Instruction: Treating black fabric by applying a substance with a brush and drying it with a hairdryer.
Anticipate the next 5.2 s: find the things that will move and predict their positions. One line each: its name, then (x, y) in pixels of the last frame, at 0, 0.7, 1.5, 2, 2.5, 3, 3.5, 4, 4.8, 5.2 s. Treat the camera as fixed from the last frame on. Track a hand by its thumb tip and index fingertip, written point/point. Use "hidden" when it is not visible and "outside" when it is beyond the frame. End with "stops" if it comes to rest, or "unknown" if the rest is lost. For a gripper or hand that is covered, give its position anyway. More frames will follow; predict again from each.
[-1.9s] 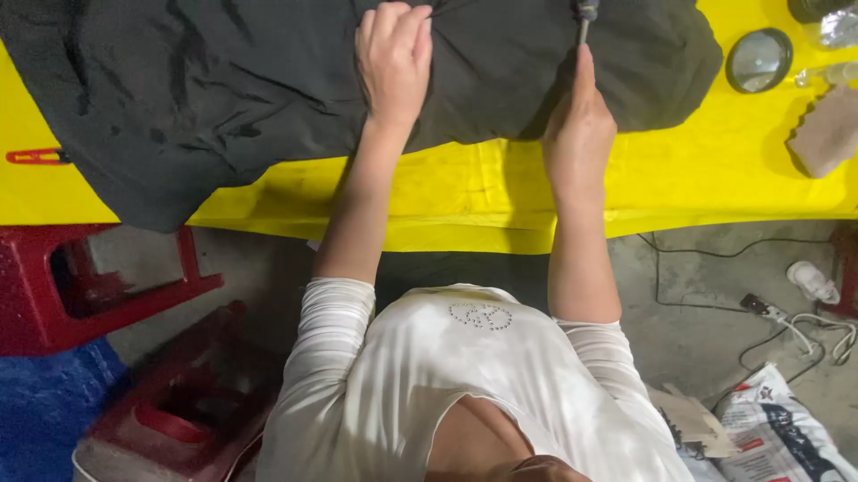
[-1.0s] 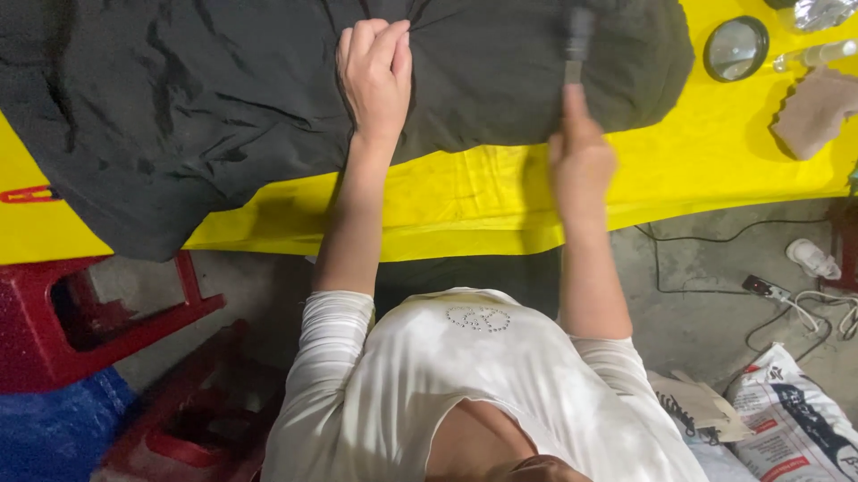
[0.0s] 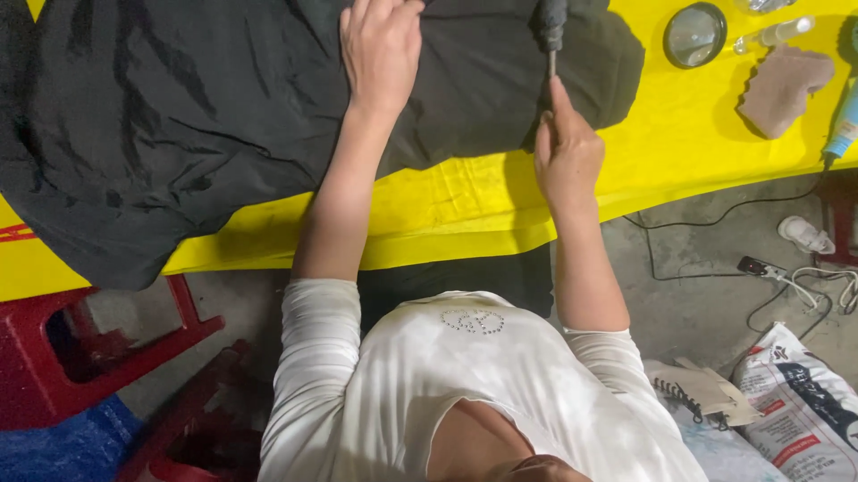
black fabric sheet: (279, 114) (267, 130) (235, 152) stops
stick brush with dark padded head: (552, 75) (526, 75) (447, 93) (492, 103) (480, 102) (472, 129) (519, 148) (633, 70) (624, 74) (624, 74)
small clear spray bottle: (779, 32) (779, 32) (779, 32) (779, 32) (779, 32) (779, 32) (779, 32) (779, 32) (770, 36) (550, 96)
right hand: (543, 111)/(553, 78) (527, 107)/(535, 76) (473, 122)/(471, 92) (508, 147)/(502, 105) (500, 146)/(489, 105) (494, 165)/(484, 130) (537, 182)/(528, 146) (652, 82)/(658, 61) (766, 31)/(767, 37) (553, 101)/(556, 63)

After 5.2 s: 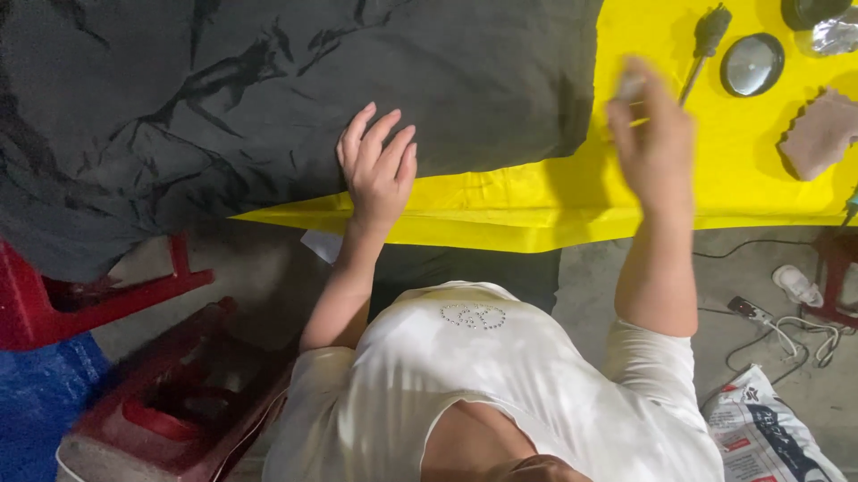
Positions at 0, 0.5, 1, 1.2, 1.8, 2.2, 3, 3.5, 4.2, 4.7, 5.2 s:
small clear spray bottle: (630, 88) (495, 58) (855, 72) (844, 77) (821, 77) stops
blue hairdryer: outside outside outside outside (843, 115) (819, 73) (579, 77) (592, 111) (718, 96) (782, 148) (836, 192)
left hand: (411, 137)/(413, 129) (410, 137)/(413, 131) (419, 133)/(426, 127) (434, 132)/(441, 126) (422, 129)/(428, 120) (421, 131)/(423, 124) (423, 139)/(425, 132) (408, 137)/(409, 122) (402, 136)/(366, 108) (417, 133)/(396, 107) (417, 135)/(397, 110)
right hand: (621, 98)/(637, 59) (497, 88)/(486, 64) (845, 67)/outside (835, 78)/outside unknown

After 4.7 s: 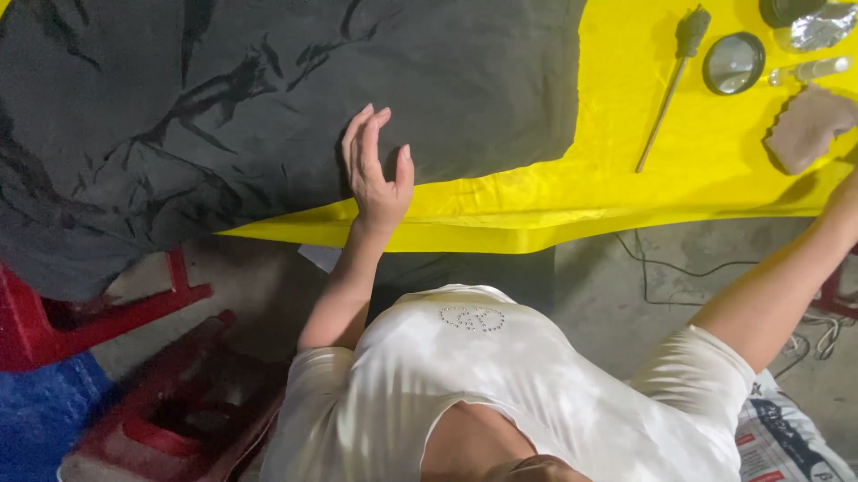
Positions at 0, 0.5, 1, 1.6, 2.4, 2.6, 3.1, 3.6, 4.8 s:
stick brush with dark padded head: (674, 86) (674, 86) (726, 79) (759, 49) (529, 188) (544, 188) (572, 133) (571, 132) (519, 119)
blue hairdryer: (767, 144) (820, 184) stops
left hand: (406, 142)/(384, 117) (406, 143)/(385, 120) (405, 147)/(386, 123) (389, 149)/(365, 127) (461, 155)/(463, 132) (462, 157)/(464, 133) (459, 156)/(462, 133) (455, 159)/(458, 138) (435, 162)/(437, 145)

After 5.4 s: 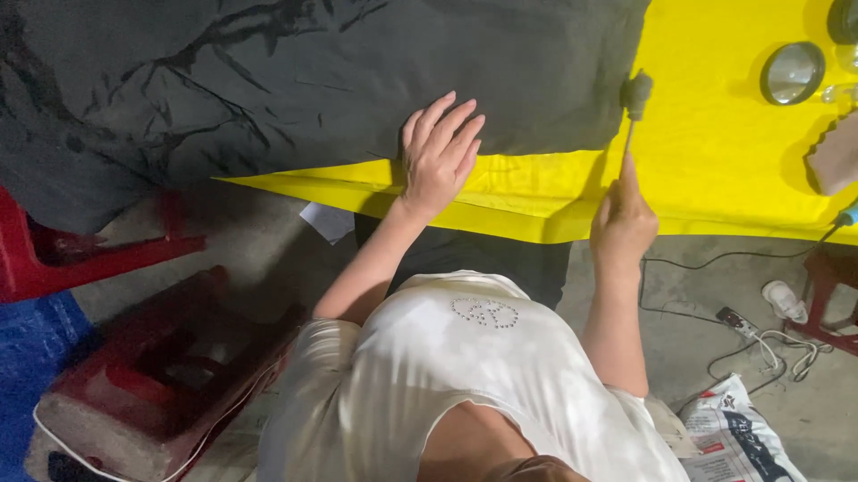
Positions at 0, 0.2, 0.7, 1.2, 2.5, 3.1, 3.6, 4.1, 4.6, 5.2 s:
stick brush with dark padded head: (627, 147) (578, 168) (439, 135) (471, 78) (422, 69) (495, 97) (590, 98) (534, 143) (598, 110) (628, 112)
left hand: (480, 139)/(487, 121) (477, 142)/(483, 122) (338, 107)/(329, 82) (350, 106)/(329, 82) (336, 118)/(336, 109) (354, 106)/(354, 96) (376, 95)/(368, 77) (370, 98)/(364, 79) (374, 103)/(372, 85) (376, 100)/(372, 83)
right hand: (610, 187)/(617, 150) (583, 200)/(584, 172) (464, 182)/(441, 155) (472, 127)/(462, 94) (443, 120)/(416, 86) (502, 150)/(490, 110) (575, 144)/(584, 105) (533, 183)/(532, 151) (586, 153)/(597, 117) (614, 151)/(630, 116)

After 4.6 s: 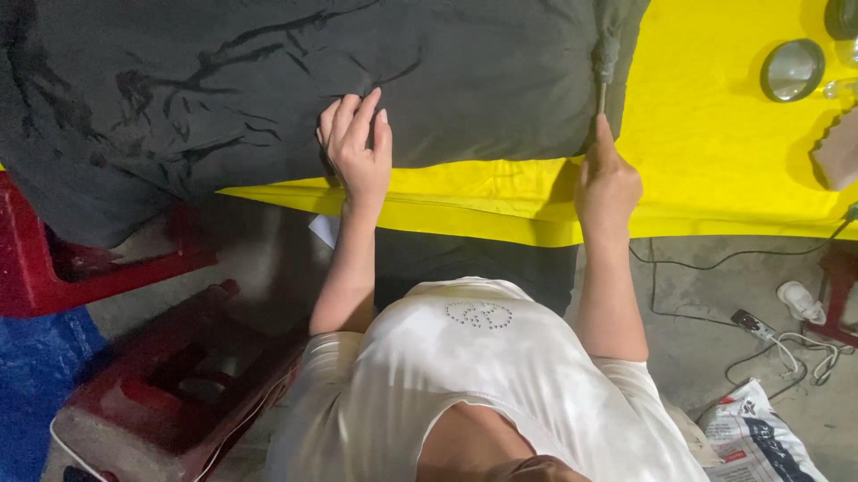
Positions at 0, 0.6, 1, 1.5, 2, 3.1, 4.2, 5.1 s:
black fabric sheet: (302, 80) (302, 80) (302, 80) (302, 80) (302, 80) (302, 80) (313, 74) (321, 78)
stick brush with dark padded head: (601, 110) (632, 111) (616, 169) (602, 183) (502, 141) (532, 148) (619, 79) (695, 88)
left hand: (381, 109)/(379, 92) (383, 106)/(379, 91) (384, 104)/(380, 88) (387, 105)/(381, 89) (380, 110)/(376, 92) (373, 110)/(369, 92) (437, 125)/(417, 83) (438, 122)/(416, 83)
right hand: (590, 153)/(600, 117) (618, 150)/(632, 114) (611, 203)/(615, 175) (604, 214)/(606, 189) (529, 181)/(518, 151) (544, 187)/(544, 159) (595, 119)/(613, 98) (672, 123)/(692, 104)

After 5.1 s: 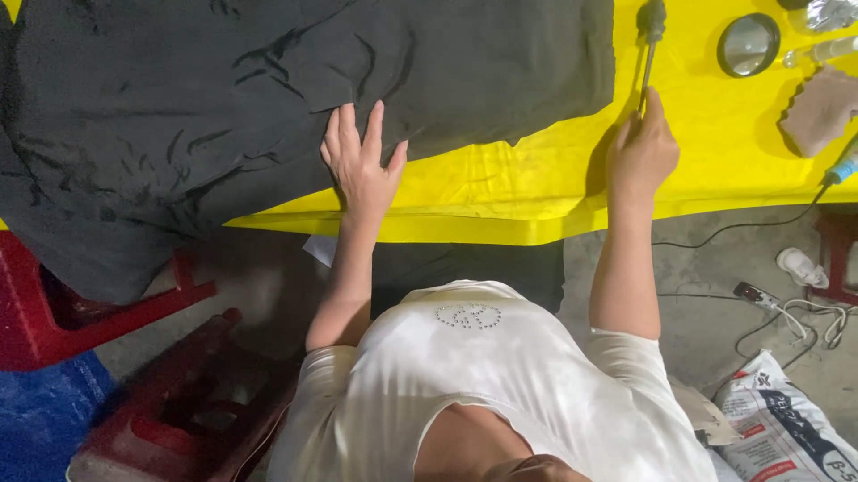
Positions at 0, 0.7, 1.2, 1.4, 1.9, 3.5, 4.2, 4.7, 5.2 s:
small clear spray bottle: (826, 51) (830, 48) (570, 32) (416, 54) outside (821, 74) (806, 65) stops
blue hairdryer: (845, 165) (845, 165) (845, 165) (845, 165) (845, 165) (845, 165) hidden hidden (801, 43)
right hand: (636, 112)/(653, 92) (821, 42)/(840, 48) (574, 54)/(590, 9) (446, 64)/(428, 33) (545, 6)/outside outside/(833, 100) unknown

